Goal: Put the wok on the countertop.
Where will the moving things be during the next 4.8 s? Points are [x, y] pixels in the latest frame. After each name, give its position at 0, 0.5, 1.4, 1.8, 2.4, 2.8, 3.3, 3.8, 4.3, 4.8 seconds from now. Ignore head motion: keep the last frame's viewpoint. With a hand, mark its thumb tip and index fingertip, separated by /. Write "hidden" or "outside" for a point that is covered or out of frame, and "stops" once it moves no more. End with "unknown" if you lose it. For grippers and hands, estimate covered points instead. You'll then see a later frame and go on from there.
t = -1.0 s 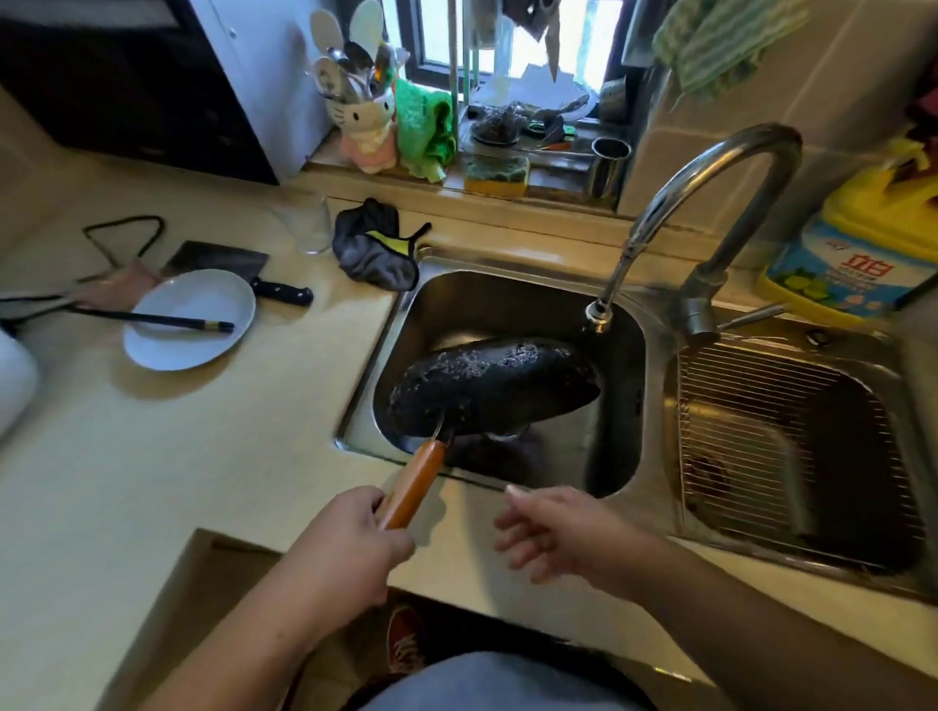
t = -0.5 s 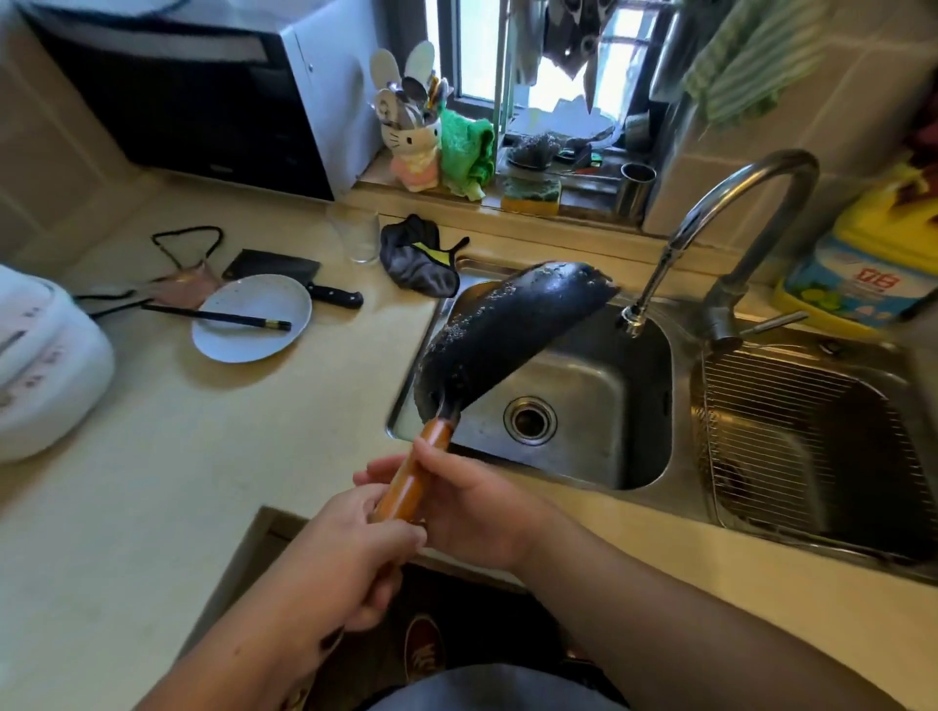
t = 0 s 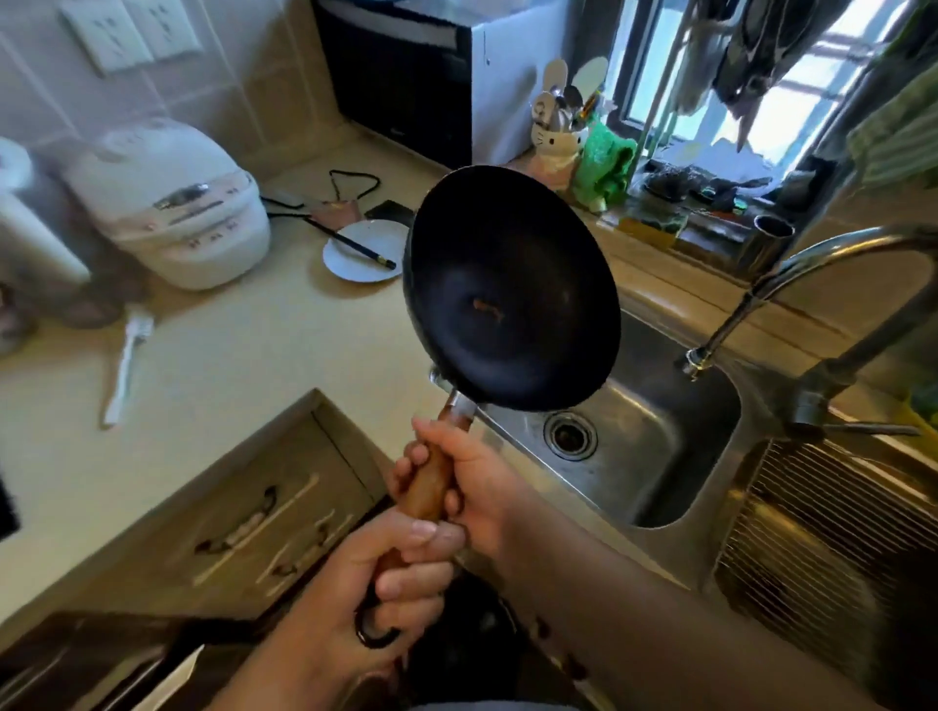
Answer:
black wok with wooden handle: [509, 296] [319, 351] hidden hidden hidden hidden hidden hidden hidden hidden
left hand: [455, 527]/[441, 541] [397, 687]/[382, 668] outside unknown
right hand: [406, 421]/[420, 454] [301, 618]/[299, 625] unknown

